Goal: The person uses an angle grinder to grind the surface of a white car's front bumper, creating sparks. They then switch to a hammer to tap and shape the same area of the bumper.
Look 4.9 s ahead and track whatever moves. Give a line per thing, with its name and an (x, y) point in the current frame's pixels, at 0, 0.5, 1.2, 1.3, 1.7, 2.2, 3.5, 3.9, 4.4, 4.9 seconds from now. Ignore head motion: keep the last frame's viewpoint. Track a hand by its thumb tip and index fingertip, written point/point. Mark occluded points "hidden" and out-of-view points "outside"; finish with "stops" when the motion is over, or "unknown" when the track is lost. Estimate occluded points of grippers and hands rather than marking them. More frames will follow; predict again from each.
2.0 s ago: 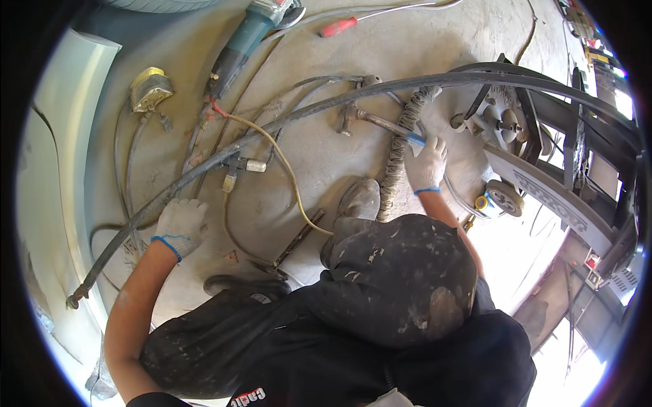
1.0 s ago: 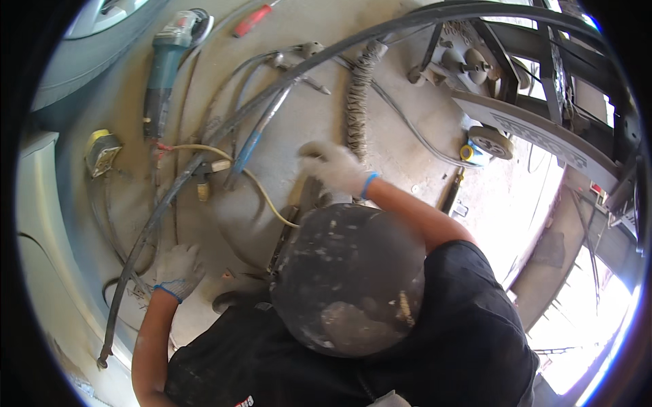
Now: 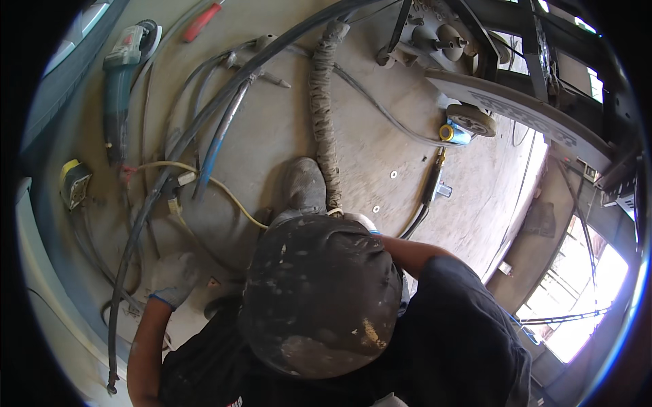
cloth-wrapped welding cable: (322, 122) (300, 100) (287, 108) (291, 107) (289, 129) stops
yellow power cord: (226, 189) (271, 180) (254, 169) (260, 176) (252, 170) (269, 179) (265, 205) stops
left hand: (194, 272)/(189, 259) (207, 246)/(203, 227) (222, 182)/(210, 150) (212, 179)/(201, 148) (204, 208)/(200, 179) (222, 221)/(225, 195) unknown
right hand: (334, 235)/(337, 227) (352, 174)/(341, 163) (304, 165)/(311, 135) (308, 174)/(318, 155) (366, 232)/(372, 232) (341, 269)/(345, 258) (354, 202)/(348, 184) (404, 256)/(397, 243) (335, 360)/(325, 364) (363, 402)/(358, 391)

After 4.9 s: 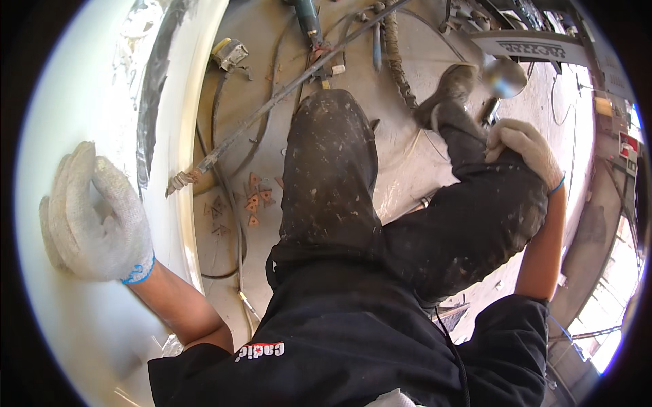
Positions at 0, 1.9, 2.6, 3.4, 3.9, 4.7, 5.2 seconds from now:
teal angle grinder: (307, 15) (312, 36) (274, 47) (327, 69) (305, 125) (276, 125) (343, 51)
left hand: (86, 155)/(86, 147) (84, 165)/(53, 152) (102, 149)/(76, 128) (273, 175)/(273, 154) (290, 208)/(291, 197) (219, 213)/(205, 184) (175, 50)/outside
right hand: (502, 133)/(495, 147) (296, 28)/(272, 38) (267, 87)/(251, 75) (353, 49)/(305, 46) (345, 92)/(279, 91) (287, 97)/(245, 101) (350, 42)/(306, 37)

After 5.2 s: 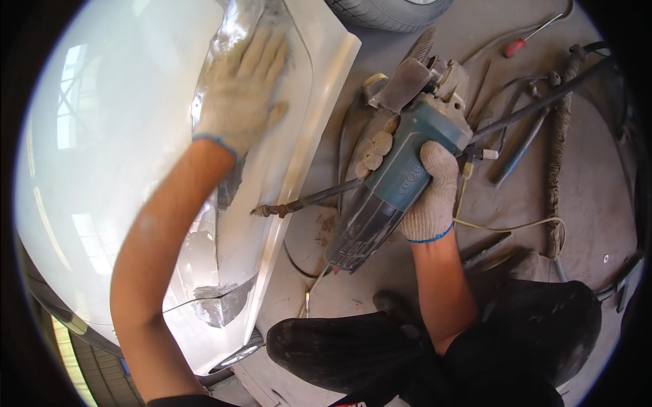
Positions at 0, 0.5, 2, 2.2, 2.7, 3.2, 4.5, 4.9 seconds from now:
teal angle grinder: (405, 163) (415, 118) (396, 127) (406, 121) (419, 126) (413, 121) (370, 163) (355, 183)
left hand: (279, 98)/(280, 40) (279, 106)/(283, 47) (250, 161)/(271, 117) (250, 183)/(270, 133) (278, 122)/(301, 73) (235, 207)/(262, 162) (235, 214)/(230, 178) (232, 251)/(226, 225)
right hand: (432, 147)/(393, 122) (399, 121)/(387, 93) (380, 133)/(377, 111) (389, 122)/(385, 102) (412, 96)/(400, 85) (400, 85)/(388, 74) (360, 150)/(357, 141) (345, 178)/(345, 165)

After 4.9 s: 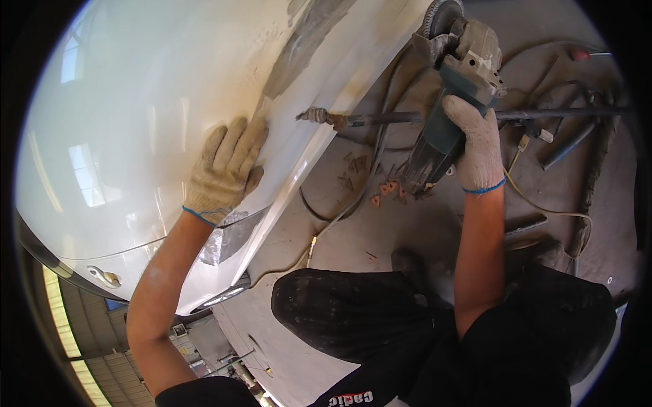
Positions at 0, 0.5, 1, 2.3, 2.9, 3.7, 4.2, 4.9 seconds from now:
teal angle grinder: (453, 107) (434, 135) (391, 153) (445, 150) (378, 157) (444, 154) (421, 123) (496, 102)
left hand: (255, 167)/(257, 130) (277, 146)/(293, 100) (244, 204)/(247, 172) (409, 227)/(416, 184) (405, 233)/(405, 195) (449, 256)/(479, 202) (413, 224)/(407, 169) outside
right hand: (448, 96)/(442, 85) (424, 130)/(424, 107) (377, 154)/(378, 130) (446, 132)/(443, 111) (351, 195)/(357, 163) (420, 211)/(408, 173) (399, 150)/(398, 105) (499, 91)/(491, 69)

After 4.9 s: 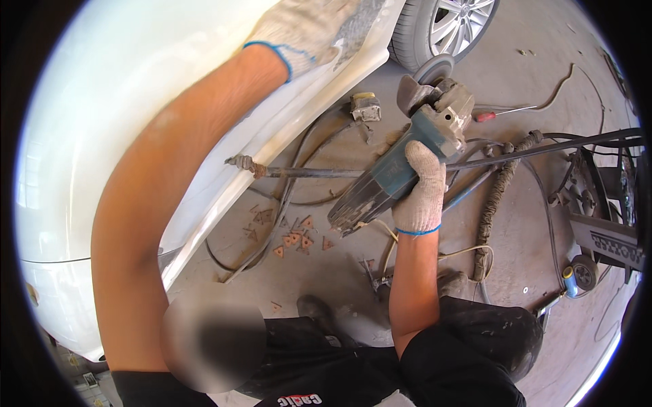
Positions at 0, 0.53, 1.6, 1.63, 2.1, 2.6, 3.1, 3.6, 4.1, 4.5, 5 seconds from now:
teal angle grinder: (410, 155) (394, 157) (378, 171) (373, 170) (365, 170) (356, 174) (348, 177) (349, 176) (373, 170) (381, 170) (390, 167)
left hand: (309, 39)/outside (230, 142)/(231, 88) (209, 170)/(203, 121) (204, 181)/(196, 133) (174, 228)/(156, 205) (208, 149)/(195, 107) (190, 206)/(171, 166) (233, 148)/(209, 80) (200, 169)/(169, 117) (178, 71)/(164, 1) (155, 175)/(150, 106)
right hand: (415, 146)/(408, 129) (397, 145)/(391, 127) (375, 155)/(372, 136) (375, 154)/(373, 136) (368, 152)/(366, 135) (358, 153)/(357, 137) (347, 165)/(352, 145) (349, 167)/(355, 142) (375, 162)/(374, 139) (400, 155)/(398, 138) (403, 151)/(402, 132)

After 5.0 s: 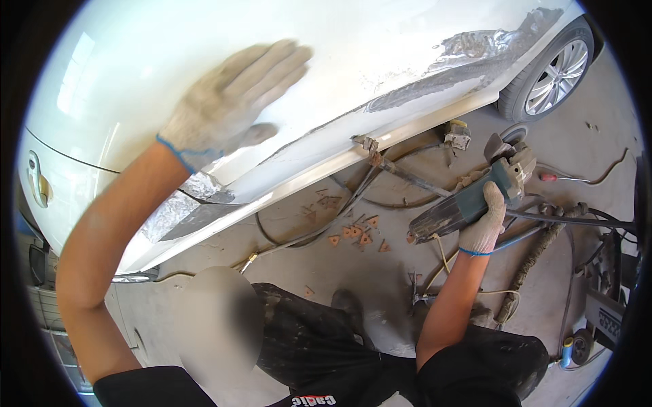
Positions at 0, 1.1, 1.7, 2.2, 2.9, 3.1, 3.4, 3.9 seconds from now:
teal angle grinder: (476, 195) (472, 200) (434, 196) (330, 197) (303, 200) (306, 195) (297, 199) (289, 199)
left hand: (272, 126)/(304, 61) (282, 166)/(289, 119) (294, 255)/(299, 219) (345, 267)/(349, 236) (333, 249)/(337, 228) (330, 248)/(337, 229) (324, 241)/(330, 219) (317, 247)/(320, 222)
right hand: (492, 186)/(491, 170) (482, 190)/(478, 172) (430, 198)/(438, 169) (311, 229)/(330, 200) (296, 230)/(318, 204) (297, 229)/(318, 201) (292, 231)/(312, 200) (286, 237)/(303, 203)

